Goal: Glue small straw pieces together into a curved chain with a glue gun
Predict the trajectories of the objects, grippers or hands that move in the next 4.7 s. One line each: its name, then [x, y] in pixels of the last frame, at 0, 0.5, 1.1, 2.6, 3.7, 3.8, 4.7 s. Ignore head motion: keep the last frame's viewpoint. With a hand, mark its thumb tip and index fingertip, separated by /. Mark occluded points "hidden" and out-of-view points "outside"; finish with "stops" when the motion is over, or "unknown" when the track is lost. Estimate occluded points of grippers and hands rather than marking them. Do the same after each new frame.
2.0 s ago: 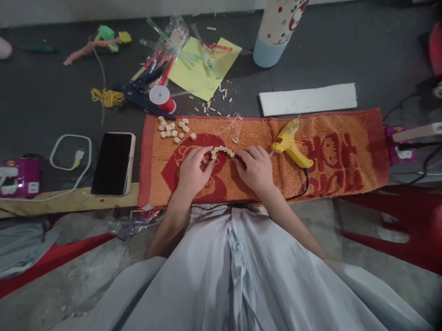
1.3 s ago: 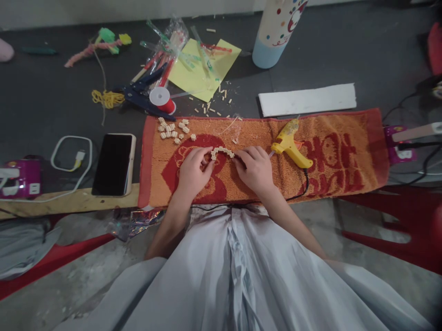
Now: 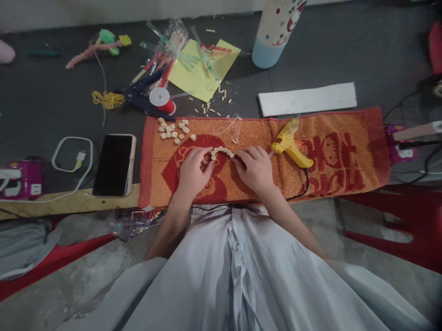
left hand: [210, 161]/[213, 149] [210, 161]/[213, 149] [210, 161]/[213, 149] [211, 161]/[213, 149] [210, 162]/[213, 149] [210, 162]/[213, 149] [190, 161]/[193, 151]

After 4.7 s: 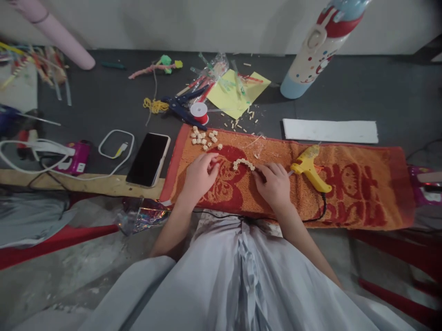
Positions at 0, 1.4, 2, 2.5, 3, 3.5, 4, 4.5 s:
small straw bundle piece: hidden [198, 133] [252, 172] [262, 183] [263, 184] [261, 182] [262, 186] [259, 165]
left hand: [215, 165]/[219, 157] [199, 127]/[198, 131] [258, 176]/[250, 170] [266, 182]/[258, 186] [260, 187]/[260, 184] [262, 185]/[258, 181] [262, 183]/[259, 192] [236, 170]/[234, 180]
right hand: [254, 171]/[254, 168] [254, 171]/[253, 167] [252, 180]/[250, 168] [263, 184]/[258, 179] [264, 189]/[261, 181] [267, 188]/[261, 182] [264, 186]/[260, 182] [262, 166]/[256, 163]

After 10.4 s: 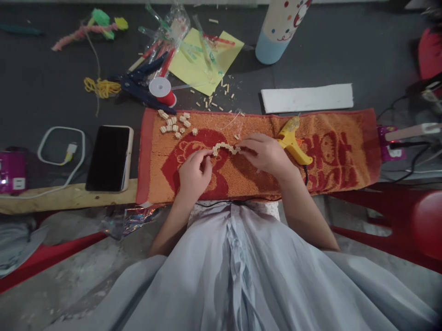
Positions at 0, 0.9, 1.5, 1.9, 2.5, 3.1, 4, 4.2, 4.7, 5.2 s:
left hand: [207, 158]/[213, 153] [207, 158]/[213, 152] [207, 158]/[212, 153] [207, 158]/[212, 153] [207, 158]/[213, 153] [208, 158]/[213, 153] [207, 157]/[213, 153] [207, 157]/[212, 152] [223, 158]/[226, 149] [231, 155]/[234, 146]
right hand: [241, 149]/[235, 148] [241, 150]/[235, 148] [241, 150]/[235, 149] [241, 150]/[235, 148] [241, 150]/[235, 149] [245, 150]/[238, 148] [241, 150]/[235, 149] [241, 149]/[235, 148] [243, 149]/[235, 148] [249, 143]/[241, 145]

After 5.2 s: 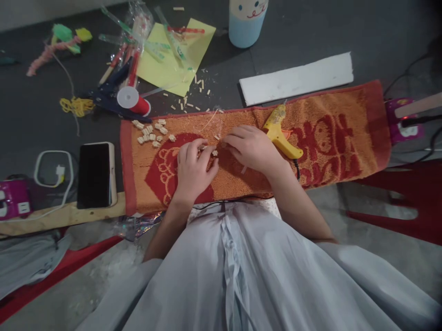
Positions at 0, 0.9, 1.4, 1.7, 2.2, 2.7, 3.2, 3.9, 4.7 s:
yellow hot glue gun: [278, 132] [275, 131] [299, 125] [351, 105] [309, 135] [258, 148] stops
left hand: [212, 159]/[215, 149] [213, 156]/[211, 140] [213, 157]/[211, 143] [214, 157]/[212, 144] stops
right hand: [229, 144]/[223, 146] [269, 148]/[283, 132] [296, 135]/[293, 139] [361, 117]/[332, 122] [320, 146]/[297, 154] [258, 151]/[255, 166] [258, 146]/[257, 164] stops

